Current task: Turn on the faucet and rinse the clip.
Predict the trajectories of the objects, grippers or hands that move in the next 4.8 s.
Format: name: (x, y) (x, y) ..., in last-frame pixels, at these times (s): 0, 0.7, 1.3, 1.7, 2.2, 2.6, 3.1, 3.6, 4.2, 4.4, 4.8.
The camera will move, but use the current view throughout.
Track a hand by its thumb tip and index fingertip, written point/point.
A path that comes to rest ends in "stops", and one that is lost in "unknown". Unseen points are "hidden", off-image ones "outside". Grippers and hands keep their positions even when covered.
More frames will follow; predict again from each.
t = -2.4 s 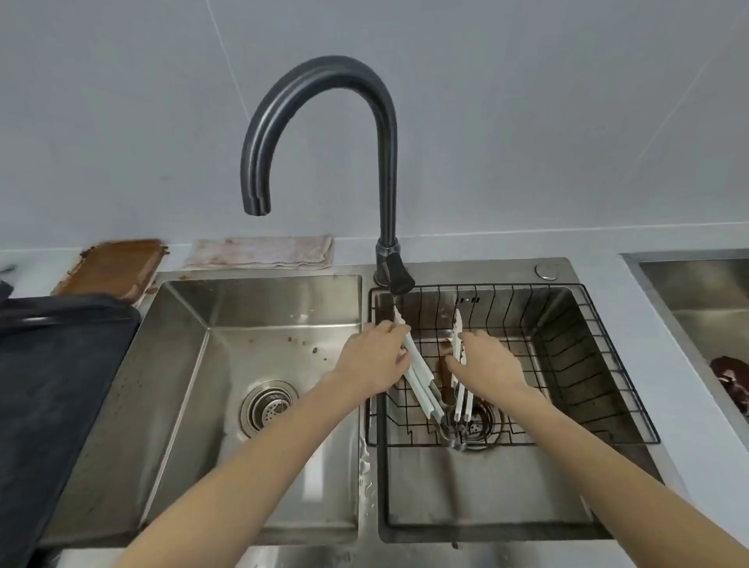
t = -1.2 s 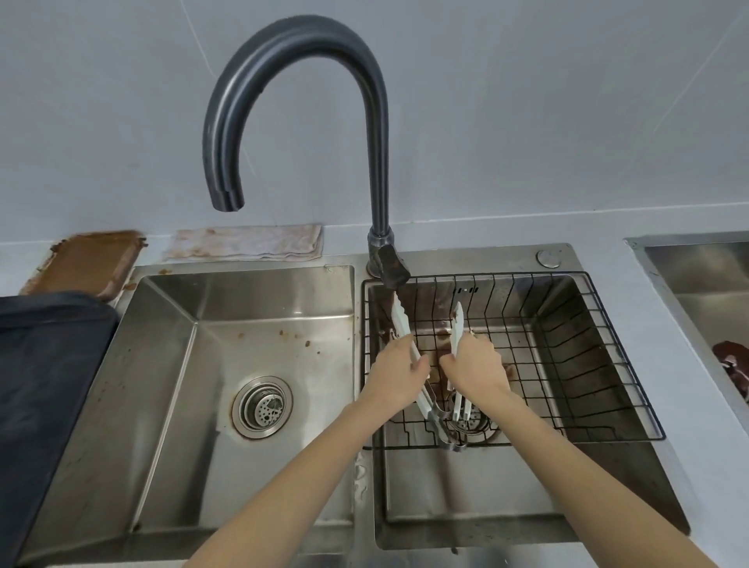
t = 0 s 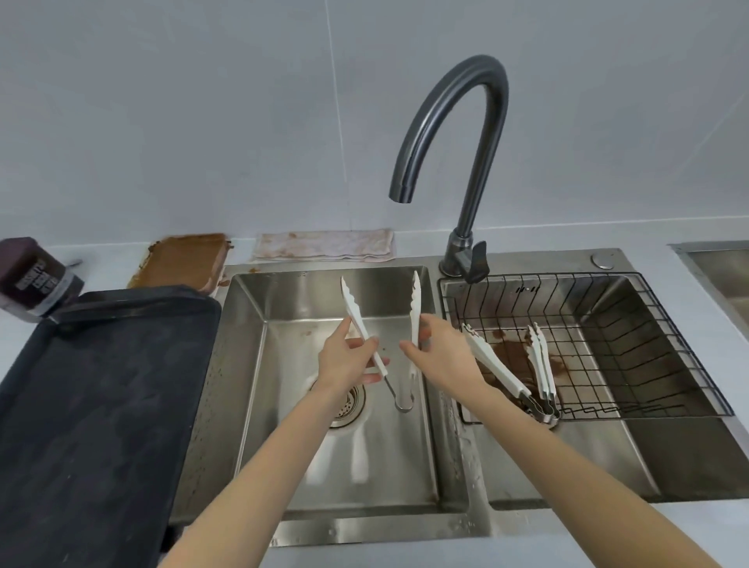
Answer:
white tongs with metal hinge: (390, 342) (366, 326) (367, 328) (368, 331) (369, 340) (347, 350) (355, 332) (354, 359) (353, 364) (354, 362) (374, 362)
left hand: (377, 340)/(351, 312) (350, 323)/(329, 294) (351, 329)/(330, 299) (352, 331)/(330, 300) (353, 337)/(331, 306) (330, 342)/(310, 312) (341, 326)/(343, 335) (329, 351)/(352, 360) (332, 364)/(355, 371) (330, 356)/(352, 365) (355, 350)/(370, 361)
right hand: (398, 337)/(411, 318) (471, 241)/(472, 240) (478, 250)/(477, 251) (480, 253)/(477, 255) (420, 280)/(432, 267) (381, 311)/(377, 304) (388, 302)/(376, 307) (379, 276)/(370, 282) (369, 285)/(367, 267) (381, 276)/(368, 282) (387, 291)/(404, 272)

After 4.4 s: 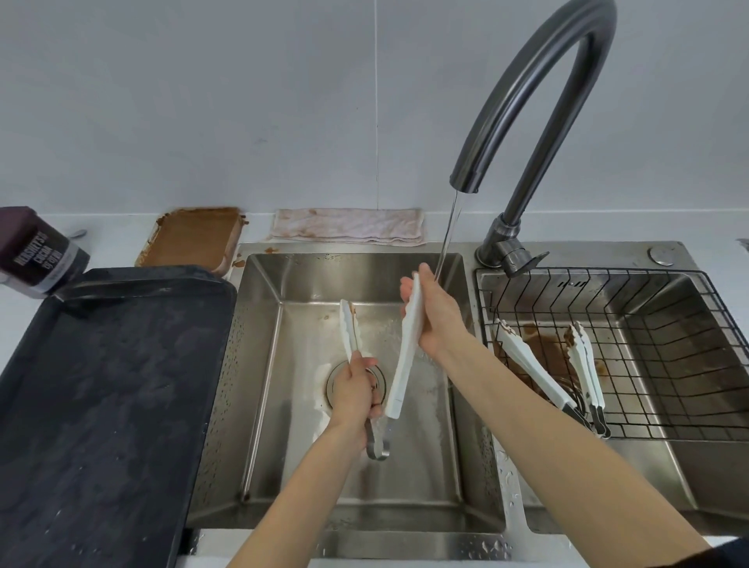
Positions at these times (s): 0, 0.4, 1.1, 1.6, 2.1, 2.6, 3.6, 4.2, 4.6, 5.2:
white tongs with metal hinge: (383, 363) (406, 366) (465, 337) (459, 345) (459, 356) (466, 355) (457, 287) (462, 344) (438, 343) (417, 336)
left hand: (356, 355)/(380, 366) (384, 350)/(401, 363) (448, 315)/(459, 317) (433, 324)/(454, 326) (427, 288)/(439, 295) (457, 274)/(459, 275) (413, 262)/(417, 251) (431, 246)/(451, 270) (400, 296)/(401, 276) (403, 320)/(393, 307)
right hand: (417, 269)/(401, 274) (426, 289)/(445, 267) (487, 245)/(476, 222) (446, 282)/(446, 271) (488, 305)/(469, 315) (469, 328)/(453, 344) (486, 219)/(483, 209) (503, 267)/(481, 295) (437, 265)/(448, 237) (443, 246)/(439, 246)

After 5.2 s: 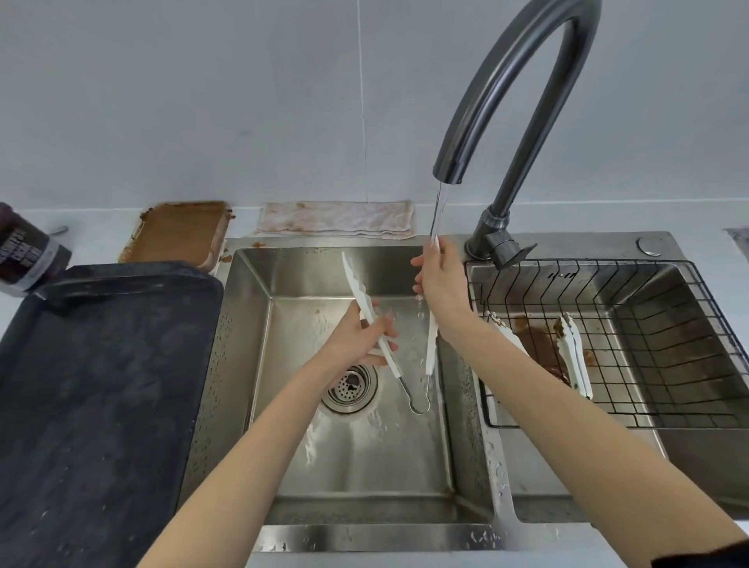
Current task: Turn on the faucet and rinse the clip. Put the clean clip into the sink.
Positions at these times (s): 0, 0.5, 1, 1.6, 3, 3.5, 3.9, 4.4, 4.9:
white tongs with metal hinge: (405, 330) (386, 356) (387, 379) (385, 383) (393, 397) stops
white tongs with metal hinge: (562, 357) (562, 357) (562, 357) (562, 357) (547, 368) (549, 368) (530, 342) (459, 346) (451, 320)
left hand: (391, 314)/(381, 301) (375, 342)/(368, 342) (376, 381)/(382, 367) (373, 388)/(383, 378) (562, 368)/(530, 352) (550, 381)/(518, 363) (529, 371)/(508, 351) (436, 348)/(446, 355) (430, 329)/(436, 327)
right hand: (431, 239)/(428, 239) (404, 343)/(408, 332) (398, 378)/(397, 373) (406, 379)/(407, 367) (558, 363)/(581, 341) (572, 358)/(582, 342) (549, 350)/(571, 327) (477, 338)/(490, 318) (461, 309)/(485, 262)

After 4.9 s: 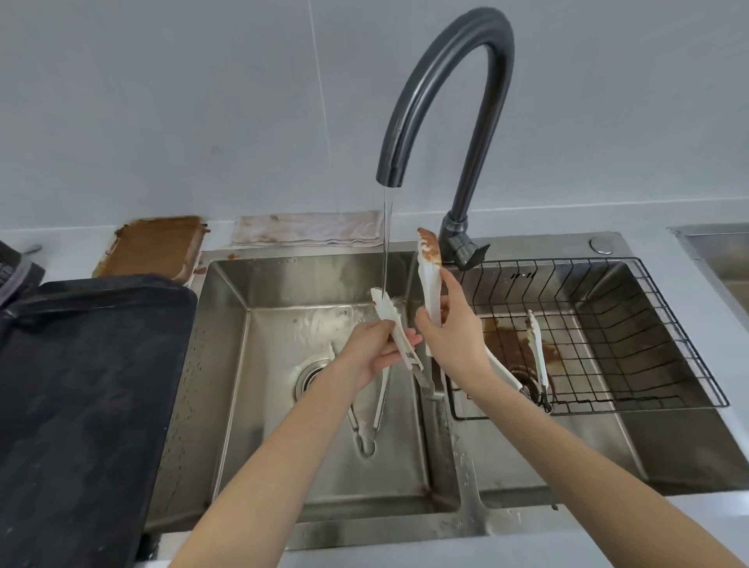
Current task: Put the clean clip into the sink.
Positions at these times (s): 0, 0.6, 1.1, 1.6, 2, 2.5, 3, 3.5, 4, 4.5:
white tongs with metal hinge: (415, 319) (430, 322) (409, 320) (426, 315) (414, 321) (434, 312) (387, 357) (379, 338) (353, 332) (346, 302)
left hand: (395, 327)/(403, 326) (398, 297)/(405, 307) (379, 258)/(394, 265) (386, 243)/(405, 258) (350, 280)/(371, 294) (401, 302)/(409, 301) (359, 348)/(363, 339) (342, 336)/(340, 342) (326, 264)/(317, 260) (344, 234)/(328, 212)
right hand: (420, 305)/(442, 262) (445, 305)/(460, 268) (421, 321)/(410, 332) (442, 312)/(429, 318) (434, 305)/(435, 280) (449, 292)/(456, 262) (385, 285)/(366, 283) (368, 286)/(367, 284) (379, 286)/(361, 298) (375, 279)/(373, 265)

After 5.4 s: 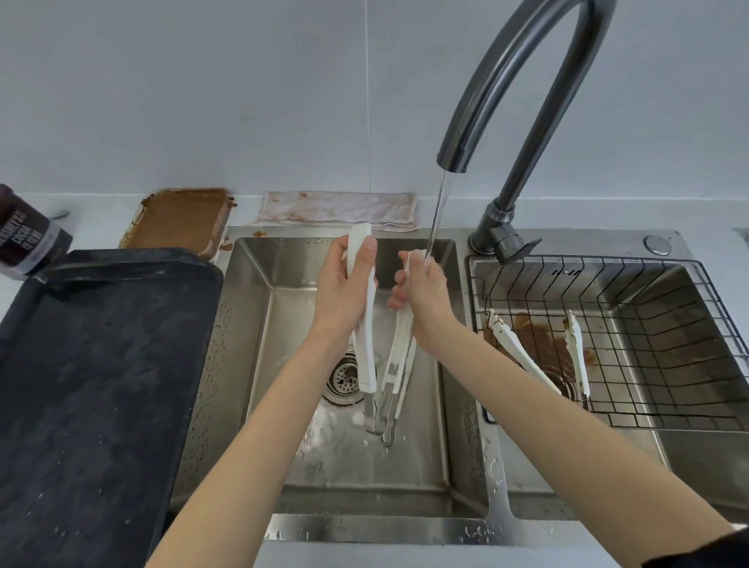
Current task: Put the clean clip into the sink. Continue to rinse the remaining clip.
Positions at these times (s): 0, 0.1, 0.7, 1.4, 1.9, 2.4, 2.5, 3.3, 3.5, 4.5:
white tongs with metal hinge: (382, 331) (385, 333) (451, 325) (455, 339) (388, 382) (385, 399) (383, 397) (381, 399) (382, 399) (387, 415)
white tongs with dark metal hinge: (550, 358) (550, 358) (550, 358) (550, 358) (550, 358) (550, 358) (550, 358) (550, 358) (550, 358) (567, 372)
left hand: (366, 236)/(370, 244) (354, 237)/(365, 248) (413, 292)/(420, 286) (398, 299)/(412, 305) (354, 329)/(357, 335) (365, 378)/(356, 354) (364, 374)/(347, 343) (361, 374)/(360, 367) (363, 363)/(361, 351) (540, 355)/(531, 336)
right hand: (416, 251)/(396, 255) (429, 247)/(399, 254) (455, 219)/(435, 213) (455, 247)/(460, 238) (404, 350)/(415, 360) (407, 377)/(411, 389) (409, 383)/(411, 396) (408, 383)/(409, 392) (408, 364)/(416, 344) (568, 357)/(573, 333)

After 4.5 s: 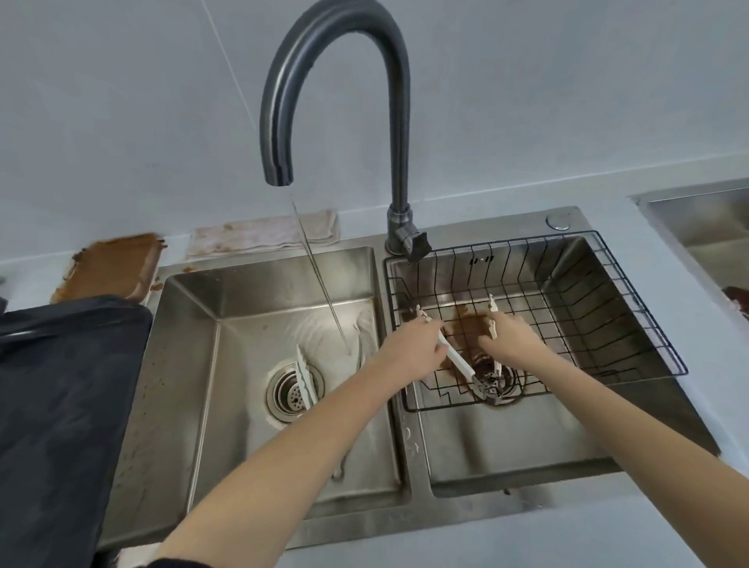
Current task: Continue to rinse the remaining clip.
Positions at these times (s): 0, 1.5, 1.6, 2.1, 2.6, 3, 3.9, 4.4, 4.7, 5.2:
white tongs with dark metal hinge: (475, 351) (332, 364) (319, 363) (300, 339) (301, 322) (284, 316) (287, 363) (306, 361) (323, 332) (348, 307)
left hand: (444, 339)/(441, 323) (303, 337)/(302, 344) (291, 340)/(292, 349) (277, 311)/(267, 313) (285, 291)/(275, 284) (255, 285)/(261, 289) (268, 361)/(277, 370) (285, 348)/(303, 361) (323, 328)/(346, 326) (338, 307)/(348, 307)
right hand: (480, 337)/(488, 315) (349, 356)/(368, 319) (341, 345)/(359, 319) (325, 315)/(321, 314) (333, 291)/(309, 304) (319, 275)/(309, 283) (310, 296)/(307, 306) (337, 280)/(320, 294) (326, 273)/(310, 288) (357, 263)/(341, 275)

